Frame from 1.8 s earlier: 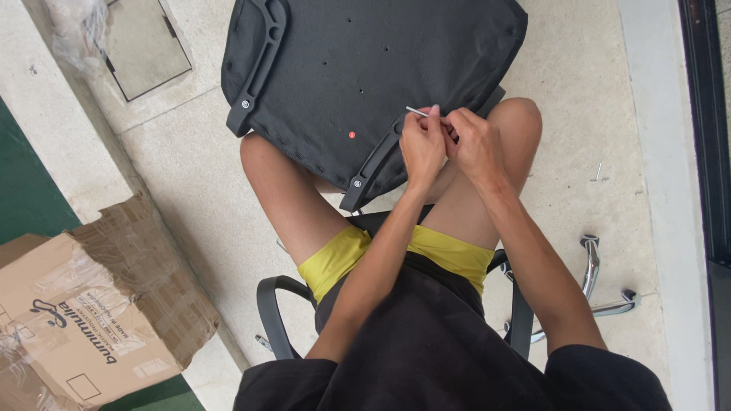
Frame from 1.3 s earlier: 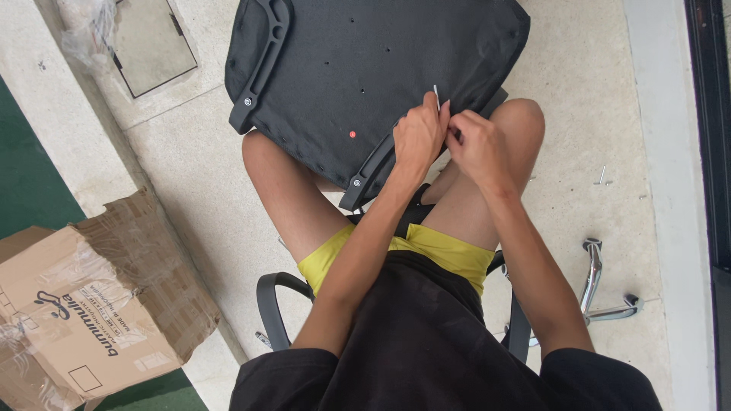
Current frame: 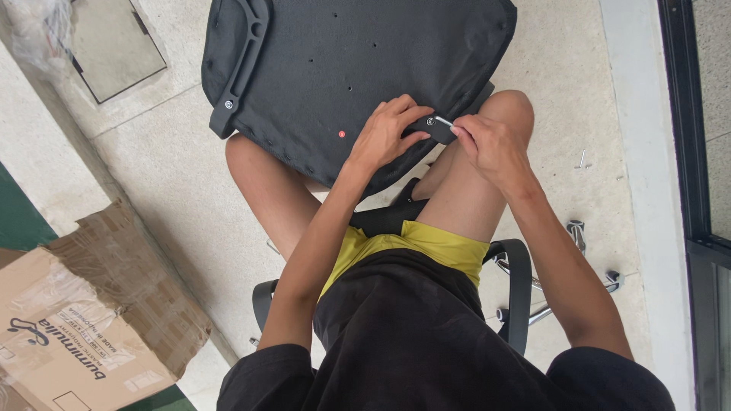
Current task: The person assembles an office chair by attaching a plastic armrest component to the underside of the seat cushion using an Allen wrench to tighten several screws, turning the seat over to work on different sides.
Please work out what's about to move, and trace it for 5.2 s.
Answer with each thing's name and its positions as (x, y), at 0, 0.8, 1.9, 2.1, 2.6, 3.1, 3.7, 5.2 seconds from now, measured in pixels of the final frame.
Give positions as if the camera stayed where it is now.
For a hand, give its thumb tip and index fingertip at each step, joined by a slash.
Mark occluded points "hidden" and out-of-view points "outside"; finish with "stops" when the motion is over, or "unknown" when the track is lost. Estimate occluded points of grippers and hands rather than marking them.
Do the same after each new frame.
black chair seat with armrests: (359, 71) (356, 74) (349, 79) (350, 78) (354, 76) (358, 70) (360, 66) (322, 48)
silver Allen wrench: (448, 123) (434, 137) (436, 135) (436, 130) hidden hidden (414, 130) (275, 86)
left hand: (427, 134)/(429, 115) (427, 135)/(427, 117) (413, 116)/(416, 109) (430, 134)/(425, 130) (423, 130)/(425, 126) (419, 127)/(422, 124) (411, 120)/(402, 124) (226, 130)/(224, 124)
right hand: (457, 130)/(454, 130) (438, 147)/(439, 151) (429, 142)/(419, 156) (427, 139)/(414, 153) (425, 144)/(419, 153) (437, 126)/(437, 113) (419, 126)/(437, 120) (225, 95)/(231, 104)

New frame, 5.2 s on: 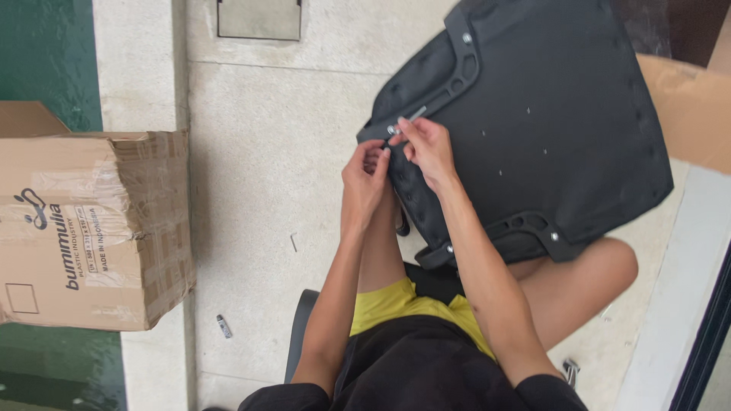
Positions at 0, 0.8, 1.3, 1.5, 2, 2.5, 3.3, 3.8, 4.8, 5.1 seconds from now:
silver Allen wrench: (411, 119) (419, 122) (424, 142) (424, 145) (404, 144) (405, 151) (355, 145) (330, 142) (335, 146) (341, 141)
left hand: (386, 150)/(383, 142) (379, 100)/(383, 87) (393, 127)/(392, 108) (390, 121)/(389, 106) (389, 154)/(382, 143) (406, 167)/(398, 146) (354, 175)/(351, 158) (343, 179)/(340, 175) (335, 157)/(332, 156) (343, 146)/(341, 148)
right hand: (401, 120)/(397, 127) (399, 119)/(396, 128) (410, 144)/(430, 129) (407, 146)/(433, 148) (400, 145)/(391, 159) (401, 143)/(397, 161) (404, 182)/(411, 150) (404, 200)/(410, 153) (303, 141)/(311, 120) (308, 120)/(310, 104)

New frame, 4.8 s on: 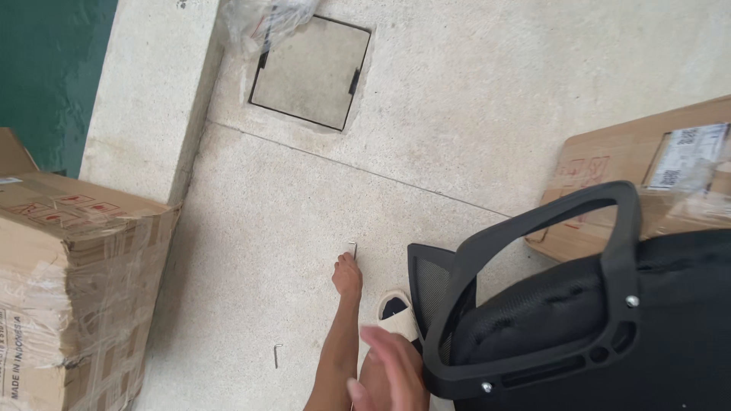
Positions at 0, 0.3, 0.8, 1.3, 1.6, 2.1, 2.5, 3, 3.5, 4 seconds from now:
black chair seat with armrests: (617, 331) (617, 331) (617, 331) (617, 331) (620, 347) (613, 337) (614, 332) (615, 338) (628, 366) (574, 315)
silver Allen wrench: (355, 249) (366, 254) (459, 312) (507, 404) (500, 390) (498, 387) (500, 390) (500, 404) outside outside
left hand: (352, 261)/(349, 259) (367, 260)/(364, 261) (441, 332)/(439, 326) outside outside/(478, 399) (487, 401)/(486, 388) (487, 401)/(482, 386) (478, 410)/(476, 393) outside (568, 388)/(512, 323)
right hand: (345, 371)/(361, 323) (363, 350)/(365, 307) (475, 355)/(479, 321) outside outside/(505, 405) outside/(507, 406) outside/(506, 409) outside outside outside

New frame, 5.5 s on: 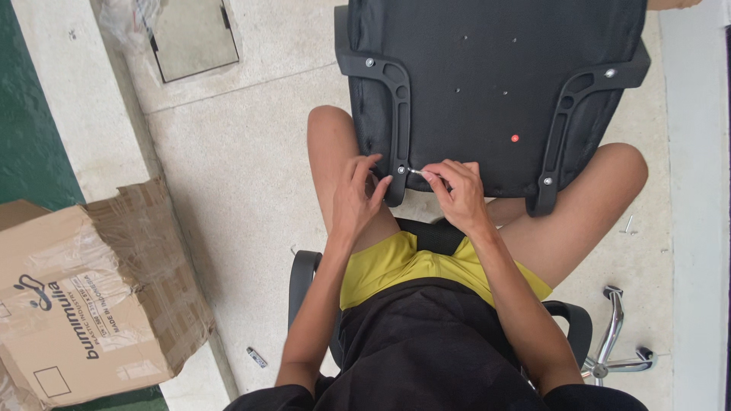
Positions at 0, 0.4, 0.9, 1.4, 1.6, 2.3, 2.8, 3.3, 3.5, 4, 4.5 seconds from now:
black chair seat with armrests: (489, 78) (470, 85) (465, 88) (467, 88) (467, 87) (470, 90) (482, 97) (481, 101) stops
silver Allen wrench: (419, 172) (410, 171) (409, 171) (408, 170) (406, 167) (408, 176) (406, 172) (407, 178) (407, 175) (409, 170) (397, 174)
left hand: (390, 178)/(380, 154) (398, 183)/(394, 154) (397, 176)/(398, 165) (399, 176)/(397, 163) (400, 177)/(397, 163) (400, 178)/(398, 166) (399, 186)/(397, 172) (399, 181)/(398, 172) (399, 180)/(399, 171) (399, 179)/(399, 170) (396, 194)/(393, 178)
right hand: (423, 174)/(422, 174) (416, 171)/(415, 174) (415, 172)/(414, 174) (414, 172)/(413, 173) (413, 169)/(412, 170) (415, 174)/(412, 175) (412, 179)/(410, 175) (414, 182)/(412, 178) (415, 177)/(414, 175) (413, 167)/(417, 172) (399, 173)/(395, 175)

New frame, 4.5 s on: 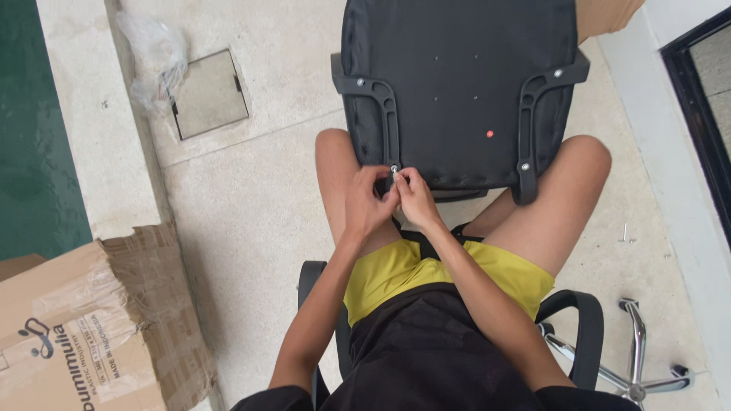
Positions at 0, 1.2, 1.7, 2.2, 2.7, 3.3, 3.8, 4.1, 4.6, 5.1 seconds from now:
black chair seat with armrests: (457, 82) (470, 60) (477, 57) (458, 65) stops
silver Allen wrench: (395, 177) hidden (412, 152) (391, 149) (386, 153) (381, 159) (382, 156) (382, 156) (384, 153) (377, 152)
left hand: (396, 187)/(392, 173) (402, 142)/(388, 147) (411, 151)/(407, 158) (391, 145)/(389, 140) (383, 142)/(378, 143) (376, 148)/(372, 148) (377, 147)/(372, 149) (377, 148)/(372, 149) (384, 144)/(375, 144) (389, 156)/(385, 163)
right hand: (397, 176)/(393, 179) (394, 158)/(401, 171) (431, 153)/(429, 142) (410, 154)/(404, 141) (402, 162)/(397, 160) (396, 164)/(392, 163) (402, 159)/(399, 165) (402, 162)/(397, 164) stops

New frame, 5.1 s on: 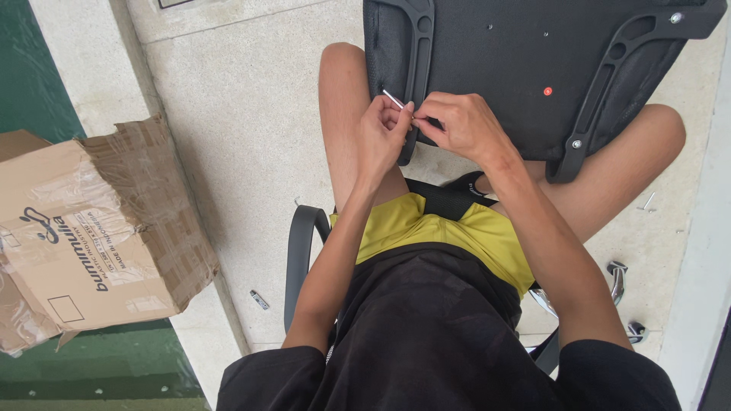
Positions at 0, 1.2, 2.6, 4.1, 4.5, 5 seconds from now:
black chair seat with armrests: (525, 48) (525, 48) (548, 0) (543, 14) (535, 14) (532, 20)
silver Allen wrench: (395, 100) (421, 94) (421, 119) (423, 137) (412, 142) (403, 144)
left hand: (411, 106)/(404, 113) (423, 108)/(417, 107) (414, 124)/(416, 121) (415, 124)/(407, 133) (413, 124)/(407, 130) (407, 125)/(409, 127)
right hand: (417, 119)/(424, 123) (437, 98)/(428, 76) (432, 111)/(434, 110) (425, 150)/(419, 130) (411, 152)/(417, 128) (400, 146)/(418, 128)

